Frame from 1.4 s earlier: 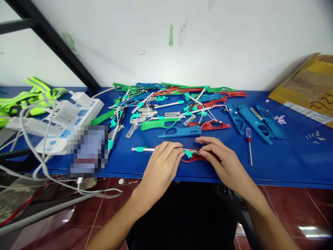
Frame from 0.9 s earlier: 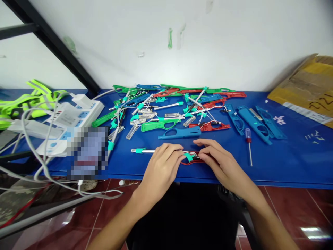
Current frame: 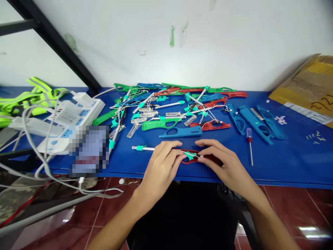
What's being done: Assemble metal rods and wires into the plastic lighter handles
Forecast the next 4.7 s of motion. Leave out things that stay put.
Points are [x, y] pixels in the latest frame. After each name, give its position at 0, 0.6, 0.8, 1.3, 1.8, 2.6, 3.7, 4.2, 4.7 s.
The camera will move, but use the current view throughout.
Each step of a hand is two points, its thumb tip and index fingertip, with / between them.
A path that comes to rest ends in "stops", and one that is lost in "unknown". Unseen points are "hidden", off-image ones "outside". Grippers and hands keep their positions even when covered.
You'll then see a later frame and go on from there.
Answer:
red plastic lighter handle half: [195, 156] [197, 158] [196, 159] [195, 161] [197, 163] [198, 154] stops
metal rod with teal fittings and white wires: [150, 149] [150, 147] [149, 148] [151, 146] [149, 148] [153, 150] [158, 146] stops
left hand: [183, 154]/[185, 155] [183, 154]/[184, 154] [184, 154]/[185, 154] [183, 154]/[183, 156] [183, 155]/[184, 157] [187, 151]/[188, 153] [190, 154]/[191, 153] [187, 152]/[192, 149] [185, 152]/[191, 150]
right hand: [200, 158]/[198, 158] [200, 157]/[198, 157] [201, 155]/[198, 156] [201, 156]/[198, 158] [200, 156]/[198, 157] [207, 157]/[200, 153] stops

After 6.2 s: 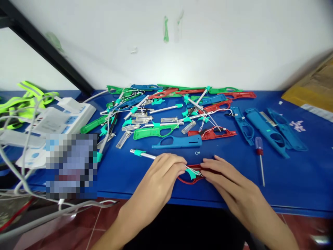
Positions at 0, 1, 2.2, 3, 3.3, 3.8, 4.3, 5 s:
left hand: [181, 173]/[189, 172] [176, 171]/[188, 170] [186, 172]/[190, 173] [184, 170]/[188, 173] [185, 169]/[186, 174] [185, 170]/[186, 171] [184, 170]/[186, 172] [188, 183]/[185, 167]
right hand: [215, 181]/[199, 173] [223, 185]/[194, 167] [207, 175]/[202, 178] [210, 176]/[198, 171] [207, 173]/[201, 172] [208, 176]/[200, 173] [212, 180]/[200, 174] [214, 180]/[200, 175]

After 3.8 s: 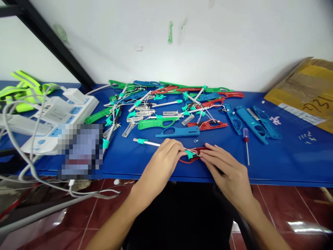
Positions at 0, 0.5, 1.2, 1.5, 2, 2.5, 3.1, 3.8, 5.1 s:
red plastic lighter handle half: [195, 154] [195, 155] [195, 154] [193, 153] [192, 155] [190, 155] [192, 157] [190, 156] [188, 153]
left hand: [186, 153]/[187, 154] [186, 153]/[187, 155] [189, 163]/[187, 150] [185, 162]/[186, 152] [186, 165]/[185, 152] [180, 165]/[186, 154] [184, 165]/[186, 158] [176, 164]/[186, 160] [181, 163]/[183, 151]
right hand: [205, 158]/[199, 155] [208, 162]/[199, 156] [210, 162]/[199, 157] [209, 161]/[196, 156] [214, 161]/[196, 155] [210, 167]/[192, 158] [212, 170]/[196, 158] [207, 173]/[191, 161] [193, 159]/[190, 156]

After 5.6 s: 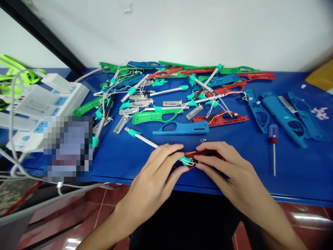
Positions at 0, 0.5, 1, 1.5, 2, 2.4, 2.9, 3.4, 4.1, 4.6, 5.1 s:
red plastic lighter handle half: [193, 158] [192, 158] [193, 159] [193, 159] [193, 161] [194, 161] [193, 161] [192, 163] [194, 165] [192, 168] [192, 169]
left hand: [184, 168]/[187, 154] [185, 169]/[187, 155] [178, 166]/[193, 157] [187, 171]/[193, 158] [185, 168]/[189, 153] [187, 169]/[191, 157] [185, 168]/[190, 160] [186, 168]/[189, 158] [184, 168]/[190, 157] [185, 170]/[190, 159] [182, 168]/[191, 155]
right hand: [200, 164]/[192, 159] [201, 162]/[195, 161] [199, 164]/[192, 163] [201, 162]/[192, 161] [202, 162]/[199, 165] [201, 162]/[198, 162] [202, 162]/[196, 159] [202, 164]/[197, 162] [202, 167]/[200, 171] [202, 168]/[195, 168] [202, 168]/[198, 165]

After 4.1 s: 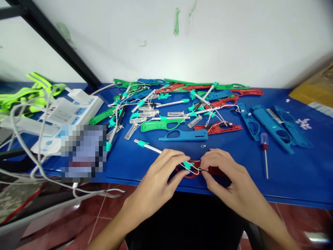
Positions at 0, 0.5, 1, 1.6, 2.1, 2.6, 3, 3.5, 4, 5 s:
red plastic lighter handle half: [196, 167] [194, 170] [195, 171] [195, 172] [198, 172] [196, 176] [197, 173] [196, 169] [196, 168] [194, 168]
metal rod with teal fittings and white wires: [153, 149] [154, 147] [152, 148] [145, 158] [149, 158] [145, 165] [144, 168] [146, 161] [146, 160] [141, 159]
left hand: [188, 170]/[192, 160] [188, 172]/[193, 161] [186, 170]/[193, 158] [176, 172]/[191, 169] [184, 178]/[194, 171] [184, 181]/[196, 177] [185, 182]/[195, 176] [185, 176]/[195, 171] [180, 170]/[194, 169] [178, 163]/[183, 163]
right hand: [203, 169]/[202, 172] [203, 170]/[197, 169] [203, 170]/[200, 167] [204, 169]/[200, 167] [206, 177]/[201, 173] [205, 176]/[195, 172] [209, 177]/[195, 172] [206, 173]/[195, 168] [206, 172]/[199, 168] [204, 175]/[198, 171]

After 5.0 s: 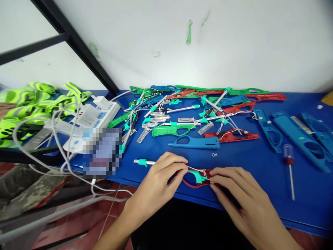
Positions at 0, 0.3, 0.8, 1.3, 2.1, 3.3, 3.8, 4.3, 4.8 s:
left hand: [187, 170]/[192, 171] [186, 172]/[192, 169] [189, 175]/[194, 174] [191, 173]/[195, 173] [194, 173]/[195, 172] [191, 172]/[193, 174] [192, 171]/[194, 174] [195, 173]/[197, 178] [192, 181]/[193, 164]
right hand: [215, 186]/[208, 180] [217, 184]/[208, 180] [217, 184]/[209, 180] [221, 183]/[210, 179] [216, 183]/[210, 179] [217, 184]/[210, 180] [223, 188]/[206, 181] [222, 189]/[205, 182] [216, 184]/[212, 174]

